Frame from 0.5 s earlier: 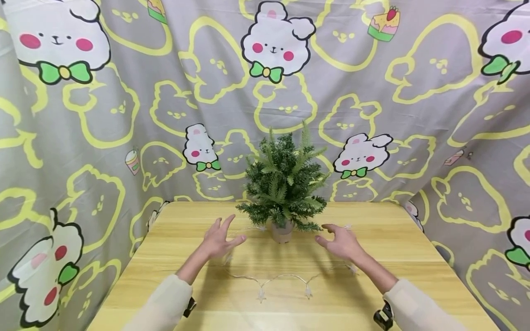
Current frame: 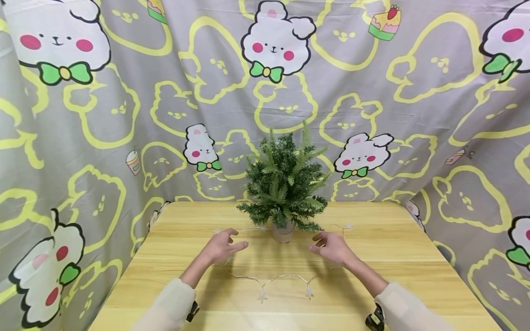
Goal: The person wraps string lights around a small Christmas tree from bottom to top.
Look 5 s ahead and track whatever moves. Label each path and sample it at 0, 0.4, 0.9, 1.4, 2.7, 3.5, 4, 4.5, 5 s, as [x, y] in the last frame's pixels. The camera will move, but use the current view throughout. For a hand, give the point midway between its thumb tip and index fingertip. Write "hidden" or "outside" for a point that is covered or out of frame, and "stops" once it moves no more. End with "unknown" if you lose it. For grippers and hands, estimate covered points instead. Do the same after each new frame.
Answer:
white star string lights: [284, 275] [284, 275] [284, 275] [284, 275] [284, 278] [289, 254] [291, 242] [292, 227] [300, 219]
left hand: [242, 239] [245, 250] [242, 263] [242, 274] [241, 276] [239, 252] [228, 242] [224, 239] [217, 244]
right hand: [312, 247] [307, 255] [302, 272] [299, 279] [302, 281] [318, 261] [331, 250] [342, 231] [359, 214]

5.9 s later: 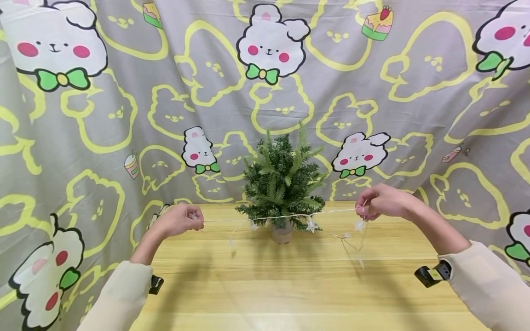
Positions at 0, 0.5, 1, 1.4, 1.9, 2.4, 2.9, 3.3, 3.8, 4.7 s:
white star string lights: [298, 216] [295, 213] [297, 195] [301, 196] [310, 200] [319, 212] [323, 206] [327, 202] [329, 199] [334, 201]
left hand: [199, 226] [194, 208] [192, 180] [201, 159] [216, 169] [234, 191] [248, 188] [263, 196] [275, 194] [287, 195]
right hand: [362, 215] [363, 219] [363, 205] [361, 206] [367, 199] [372, 197] [370, 189] [374, 176] [378, 169] [385, 170]

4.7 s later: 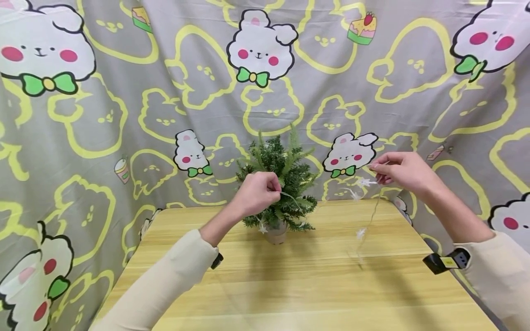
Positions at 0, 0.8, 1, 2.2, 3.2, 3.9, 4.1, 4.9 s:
white star string lights: [325, 200] [332, 207] [335, 206] [350, 191] [333, 159] [326, 143] [335, 143] [339, 155]
left hand: [279, 195] [289, 214] [293, 217] [346, 199] [326, 162] [320, 137] [329, 136] [328, 147]
right hand: [373, 168] [381, 164] [382, 161] [383, 148] [383, 148] [375, 151] [375, 151] [379, 153]

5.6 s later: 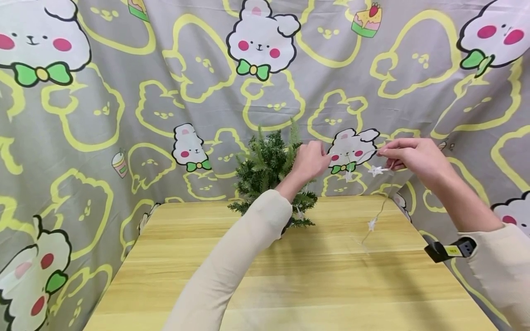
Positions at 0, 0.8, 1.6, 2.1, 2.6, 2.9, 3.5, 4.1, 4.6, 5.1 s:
white star string lights: [337, 161] [334, 158] [341, 165] [350, 169] [355, 163] [343, 151] [319, 139] [310, 149] [306, 153] [304, 157]
left hand: [323, 160] [320, 155] [330, 147] [359, 148] [358, 158] [346, 143] [318, 128] [289, 120] [271, 118] [258, 122]
right hand: [379, 151] [379, 153] [380, 153] [374, 152] [367, 156] [362, 160] [362, 164] [359, 168] [358, 168] [355, 165]

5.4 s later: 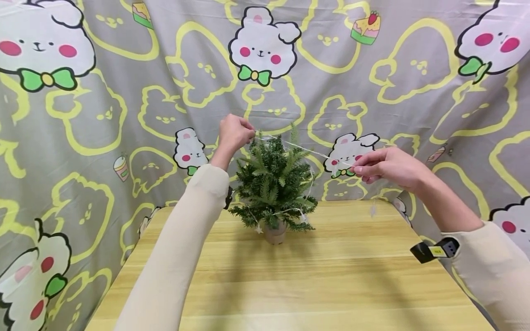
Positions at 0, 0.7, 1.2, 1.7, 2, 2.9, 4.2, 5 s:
white star string lights: [306, 161] [308, 162] [309, 162] [308, 162] [309, 163] [317, 174] [308, 159] [307, 159]
left hand: [253, 132] [252, 142] [251, 144] [263, 122] [301, 125] [324, 160] [286, 130] [287, 120]

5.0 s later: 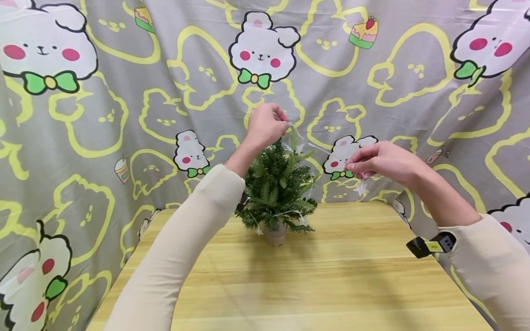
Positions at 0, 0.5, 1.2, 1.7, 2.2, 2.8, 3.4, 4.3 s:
white star string lights: [306, 161] [305, 160] [294, 156] [292, 156] [291, 154] [291, 154] [290, 157] [286, 166]
left hand: [287, 122] [271, 117] [242, 123] [231, 124] [226, 110] [227, 113] [229, 150] [223, 165]
right hand: [349, 169] [345, 171] [330, 167] [326, 165] [321, 162] [320, 162] [324, 165] [326, 170]

